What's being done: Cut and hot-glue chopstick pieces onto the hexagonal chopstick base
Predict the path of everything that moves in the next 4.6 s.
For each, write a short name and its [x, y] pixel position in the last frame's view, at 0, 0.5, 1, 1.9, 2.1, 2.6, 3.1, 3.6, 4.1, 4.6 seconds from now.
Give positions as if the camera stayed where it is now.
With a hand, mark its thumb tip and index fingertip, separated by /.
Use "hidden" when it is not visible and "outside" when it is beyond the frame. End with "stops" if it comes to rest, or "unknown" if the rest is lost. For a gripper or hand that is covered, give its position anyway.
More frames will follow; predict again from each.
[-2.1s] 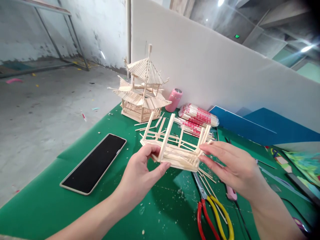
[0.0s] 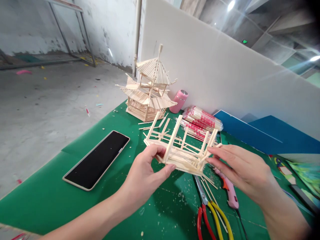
hexagonal chopstick base: [178, 155] [178, 155] [175, 160] [182, 165] stops
longer chopstick piece: [209, 155] [209, 155] [213, 169] [206, 208] [203, 208] [201, 207] [197, 204] [193, 205] [183, 219] [185, 206]
red and yellow scissors: [206, 207] [206, 207] [206, 207] [206, 207] [206, 207] [206, 207] [206, 207] [214, 207] [209, 204] [238, 211]
thin wooden stick: hidden hidden hidden hidden hidden hidden hidden hidden [232, 203] [252, 205]
left hand: [172, 163]/[170, 159] [172, 163]/[170, 159] [166, 174]/[165, 167] unknown
right hand: [213, 162]/[209, 152] [214, 162]/[209, 152] [218, 173]/[215, 164] [208, 212]/[210, 202] [202, 216]/[204, 207] [208, 217]/[209, 200] [235, 219]/[232, 216] [229, 214]/[226, 222] [219, 219]/[217, 220] [236, 216]/[232, 213]

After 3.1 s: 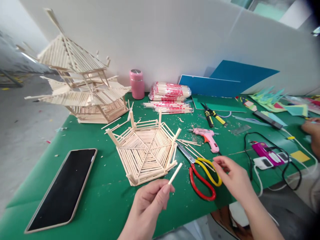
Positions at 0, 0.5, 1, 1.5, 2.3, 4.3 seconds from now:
longer chopstick piece: [174, 175] [172, 177] [172, 191] [171, 179] [164, 159] [184, 180]
red and yellow scissors: [196, 167] [197, 165] [194, 164] [212, 158] [195, 177] [189, 197]
thin wooden stick: hidden hidden [199, 158] [210, 157] stops
left hand: [171, 186]/[175, 194] [168, 187]/[173, 195] [164, 198]/[169, 203] [163, 184]/[168, 190] [159, 171]/[166, 176] [166, 193]/[173, 194]
right hand: [215, 164]/[214, 162] [210, 162]/[210, 168] [206, 169]/[206, 171] [214, 161]/[213, 160] [190, 189]/[190, 162] [185, 200]/[181, 192]

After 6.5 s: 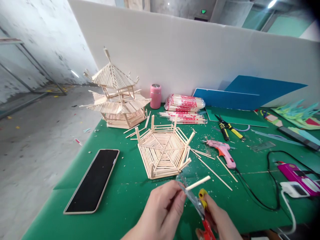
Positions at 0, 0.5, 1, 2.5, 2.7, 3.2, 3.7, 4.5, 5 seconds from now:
longer chopstick piece: [198, 183] [198, 187] [197, 186] [195, 181] [196, 178] [195, 177] [196, 183] [196, 180] [197, 185]
left hand: [185, 193]/[189, 207] [187, 192]/[187, 209] [188, 195]/[189, 208] [186, 188]/[186, 204] [184, 188]/[187, 199] [182, 187]/[182, 205] [186, 189]/[187, 203] [180, 191]/[184, 208] [185, 191]/[190, 206]

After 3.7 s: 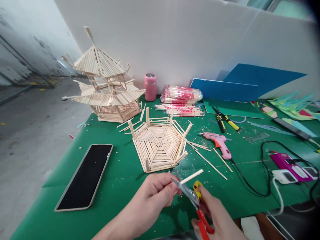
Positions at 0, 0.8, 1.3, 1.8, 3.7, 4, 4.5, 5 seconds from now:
longer chopstick piece: [191, 177] [191, 174] [192, 178] [195, 176] [209, 204] [178, 181] [168, 177] [166, 175]
short chopstick piece: hidden hidden hidden hidden hidden [162, 187] [165, 177] [161, 174]
red and yellow scissors: [197, 203] [198, 205] [198, 206] [199, 206] [209, 168] stops
left hand: [181, 183]/[182, 197] [174, 185]/[179, 202] [179, 185]/[185, 200] [183, 184]/[188, 198] unknown
right hand: [195, 225]/[187, 192] [193, 225]/[187, 194] [197, 226]/[188, 195] [195, 226]/[191, 195] [205, 198]/[207, 223] [182, 179]/[175, 183] [170, 181]/[169, 181] [169, 184]/[164, 173]

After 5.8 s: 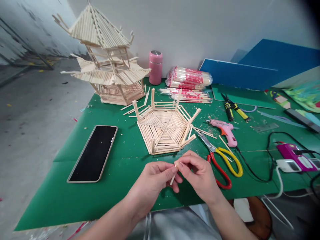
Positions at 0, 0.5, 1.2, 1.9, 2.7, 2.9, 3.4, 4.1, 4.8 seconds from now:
longer chopstick piece: [174, 175] [178, 162] [173, 153] [185, 167] [183, 165] [183, 165] [183, 160] stops
short chopstick piece: [170, 161] [171, 164] [176, 156] hidden hidden hidden hidden hidden hidden
left hand: [181, 167]/[183, 177] [182, 169]/[183, 163] [180, 160]/[182, 165] [182, 169]/[180, 181] [182, 169]/[180, 183] [183, 168]/[180, 185] [183, 167]/[182, 184] [184, 167]/[180, 184] [184, 164]/[184, 178]
right hand: [178, 165]/[176, 169] [187, 162]/[185, 164] [186, 161]/[182, 162] [180, 163]/[180, 167] [179, 162]/[179, 158] [179, 161]/[179, 156] [180, 159]/[181, 156] [182, 163]/[180, 167] [180, 160]/[182, 169]

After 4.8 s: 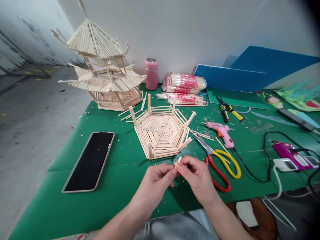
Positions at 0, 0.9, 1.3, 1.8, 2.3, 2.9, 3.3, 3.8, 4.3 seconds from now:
longer chopstick piece: [178, 162] [176, 163] [175, 162] [174, 159] [175, 160] [178, 164] [179, 168] [181, 170] [205, 158]
short chopstick piece: hidden [176, 167] [174, 167] [173, 163] [173, 165] [175, 169] [177, 173] [179, 177] hidden
red and yellow scissors: [212, 155] [211, 155] [212, 156] [222, 174] [202, 187] [200, 188] [202, 193] [201, 195] [222, 188]
left hand: [181, 168]/[182, 183] [179, 169]/[182, 175] [177, 169]/[181, 174] [177, 166]/[180, 171] [177, 167]/[181, 176] [180, 171]/[185, 180] [179, 175]/[184, 194] [182, 178]/[184, 191] [180, 173]/[182, 175]
right hand: [177, 164]/[179, 174] [222, 167]/[221, 159] [227, 163]/[225, 159] [232, 191]/[221, 172] [209, 213]/[198, 178] [209, 214]/[194, 186] [203, 212]/[195, 193] [201, 214]/[195, 190] [215, 199]/[212, 185]

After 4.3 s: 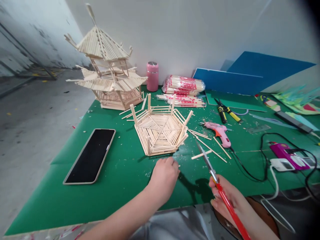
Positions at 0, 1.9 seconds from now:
longer chopstick piece: [201, 155] [179, 218]
left hand: [177, 169]/[178, 172] [162, 229]/outside

